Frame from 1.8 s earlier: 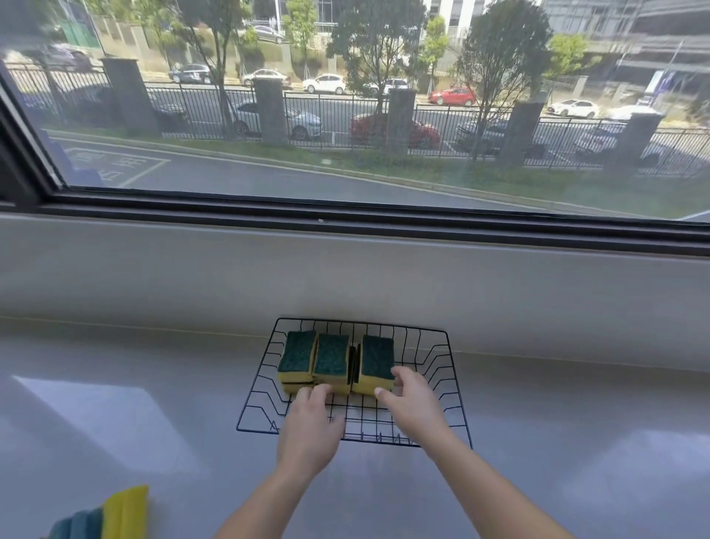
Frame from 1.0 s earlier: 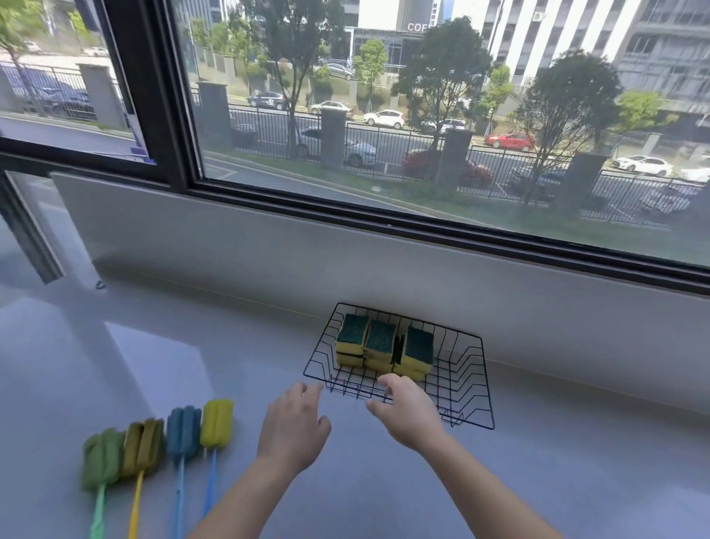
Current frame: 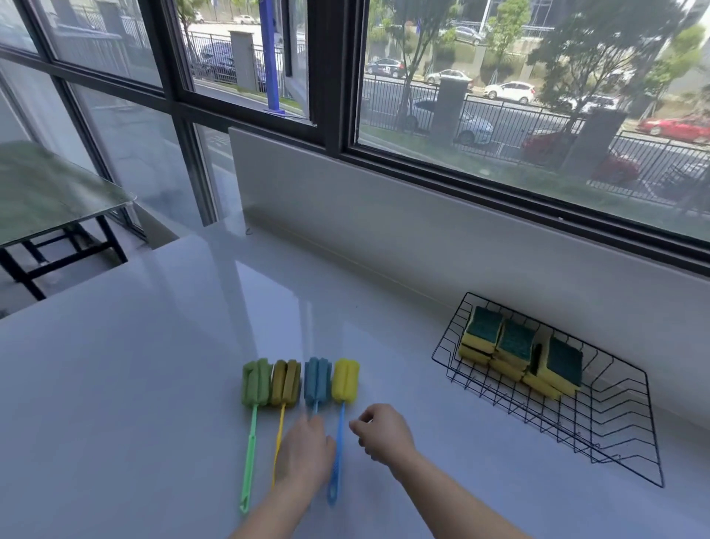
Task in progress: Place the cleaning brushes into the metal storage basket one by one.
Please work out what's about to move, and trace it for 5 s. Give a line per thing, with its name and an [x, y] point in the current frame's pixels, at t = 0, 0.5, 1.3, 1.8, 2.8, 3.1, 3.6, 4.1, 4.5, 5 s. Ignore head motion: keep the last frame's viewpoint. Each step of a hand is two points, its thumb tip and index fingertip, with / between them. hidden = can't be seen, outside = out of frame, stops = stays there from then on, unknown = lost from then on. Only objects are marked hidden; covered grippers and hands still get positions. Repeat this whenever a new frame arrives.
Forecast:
blue sponge-head brush: [317, 391] [318, 392] [361, 383] [430, 378] [543, 366] [543, 400] [539, 406] [534, 397] stops
yellow brush with blue handle: [344, 391] [346, 391] [415, 392] [490, 389] [641, 417] [655, 424] [640, 422] [664, 425] [624, 402] [559, 410]
left hand: [325, 430]/[321, 428] [310, 423]/[314, 421] [355, 427]/[362, 421] [414, 423]/[420, 409] [494, 358]/[507, 362] [501, 368]/[517, 378] [498, 380]/[518, 384] [588, 442]/[586, 422] [532, 397]/[541, 397] [498, 364]/[499, 370]
right hand: [355, 425]/[361, 434] [339, 431]/[346, 438] [419, 437]/[420, 444] [489, 443]/[490, 452] [619, 461]/[617, 469] [626, 462]/[627, 476] [613, 459]/[612, 468] [604, 434]/[596, 439] [577, 423]/[574, 417] [616, 436]/[608, 429]

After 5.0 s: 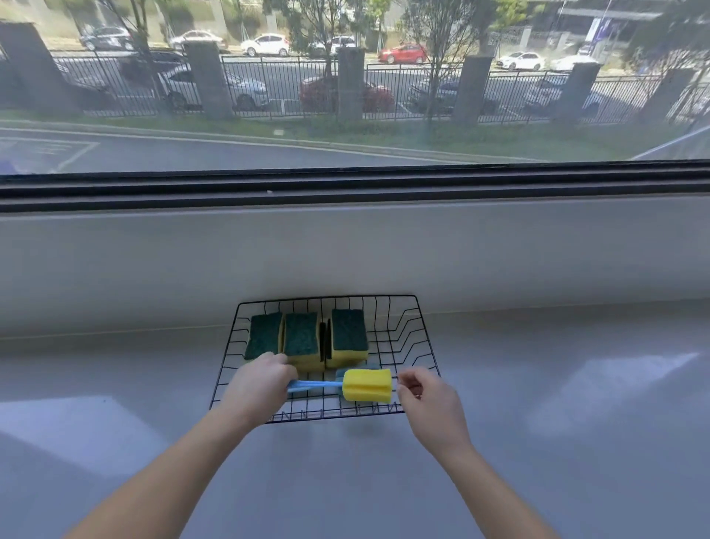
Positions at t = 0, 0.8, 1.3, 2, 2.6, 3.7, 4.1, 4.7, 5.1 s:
green sponge-head brush: outside outside outside outside outside outside outside [212, 485] [271, 414]
brown brush with orange handle: outside outside outside outside outside outside outside [311, 440] [376, 385]
left hand: [286, 376]/[293, 380] [286, 382]/[292, 362] [243, 437]/[247, 414] outside outside outside outside outside [220, 492]/[234, 470]
right hand: [402, 387]/[394, 386] [389, 377]/[384, 375] [346, 407]/[345, 397] outside/[200, 519] outside outside outside [309, 506]/[314, 519] [367, 444]/[367, 459]

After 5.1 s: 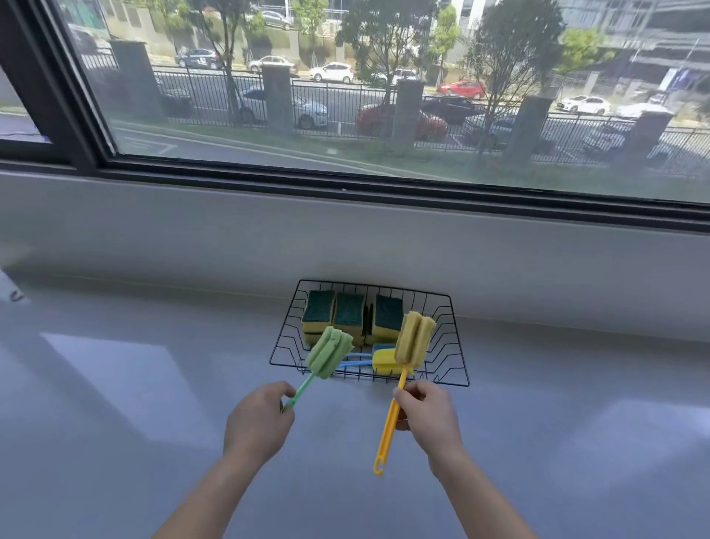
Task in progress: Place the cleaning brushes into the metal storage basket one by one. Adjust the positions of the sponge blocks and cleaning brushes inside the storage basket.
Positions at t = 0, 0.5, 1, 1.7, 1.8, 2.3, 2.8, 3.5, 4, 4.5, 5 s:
green sponge-head brush: [325, 359] [382, 331] [388, 339] stops
brown brush with orange handle: [412, 349] [463, 342] [460, 344] [437, 330] [427, 322] [398, 356] [393, 363] stops
green-and-yellow sponge stack: [318, 312] [318, 312] [318, 312] [318, 312] [318, 312] [318, 312] [318, 312] [323, 312] [327, 312] [332, 305] [331, 306]
left hand: [283, 405]/[294, 393] [328, 328]/[342, 326] [338, 333]/[349, 328] [382, 361]/[387, 354] [370, 350]/[376, 344] [344, 350]/[355, 346] [323, 343]/[331, 336] [320, 326]/[317, 298] [323, 327]/[323, 300] [347, 327]/[343, 288] [350, 324]/[351, 294]
right hand: [398, 392]/[397, 404] [439, 377]/[436, 380] [436, 376]/[433, 379] [398, 350]/[391, 351] [393, 356]/[386, 356] [436, 372]/[433, 358] [437, 362]/[431, 354] [392, 313]/[404, 318] [388, 309]/[400, 314] [386, 309]/[402, 315] [382, 308]/[396, 309]

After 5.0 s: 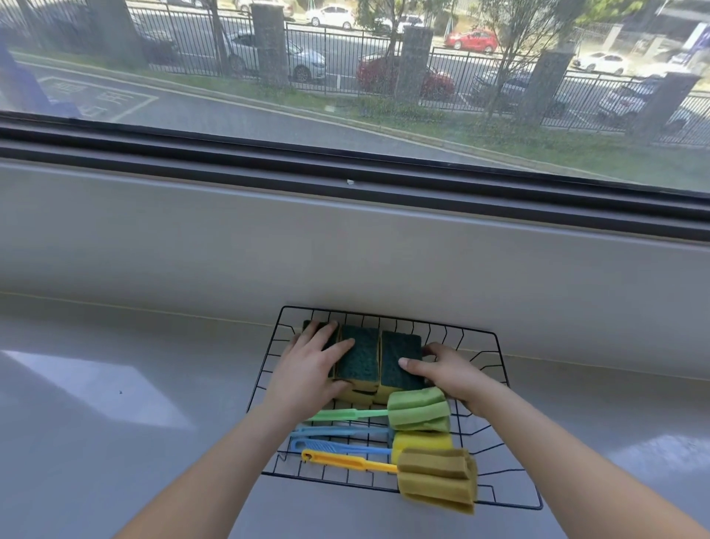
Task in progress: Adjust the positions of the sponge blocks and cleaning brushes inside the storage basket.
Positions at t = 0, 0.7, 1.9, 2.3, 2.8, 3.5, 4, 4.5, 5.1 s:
left hand: [349, 380]/[351, 333] [341, 393]/[348, 335] [294, 391]/[295, 354] [287, 391]/[297, 353] [294, 392]/[300, 350] [314, 378]/[309, 342] [316, 377]/[310, 342] [331, 409]/[334, 403] [365, 455]/[373, 451]
right hand: [398, 358]/[415, 349] [393, 359]/[413, 348] [394, 353]/[412, 341] [392, 352]/[411, 342] [391, 354]/[411, 341] [397, 353]/[408, 353] [395, 353]/[408, 354] [442, 356]/[442, 358] [442, 493]/[447, 469]

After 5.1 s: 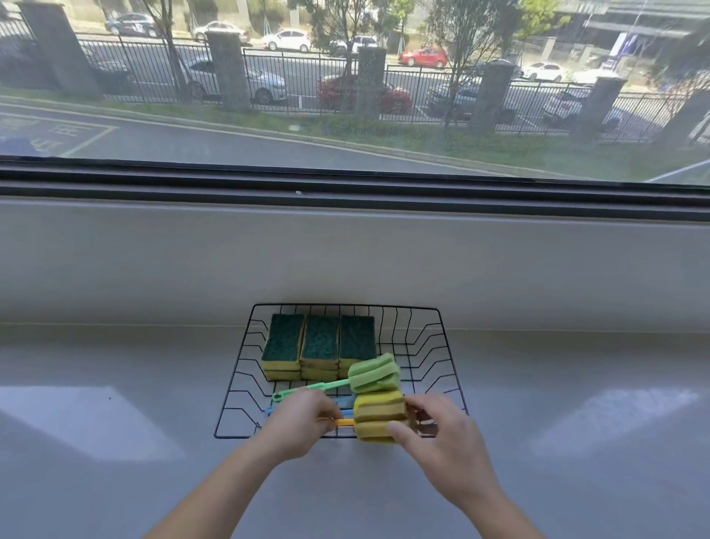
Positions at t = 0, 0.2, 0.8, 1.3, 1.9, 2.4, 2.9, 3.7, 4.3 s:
brown brush with orange handle: [372, 420] [367, 414] [364, 409] [367, 410] [361, 413] stops
left hand: [336, 416]/[343, 413] [325, 411]/[336, 410] [327, 406]/[334, 402] [257, 371]/[249, 346] [260, 379]/[257, 365] [263, 376]/[249, 350] [266, 377]/[251, 353] [347, 418]/[345, 405] [266, 393]/[253, 367]
right hand: [394, 427]/[397, 409] [387, 415]/[393, 393] [388, 393]/[395, 384] [412, 371]/[414, 369] [383, 347]/[379, 369] [414, 363]/[409, 376] [398, 396]/[388, 417] [406, 416]/[385, 411] [383, 352]/[379, 371]

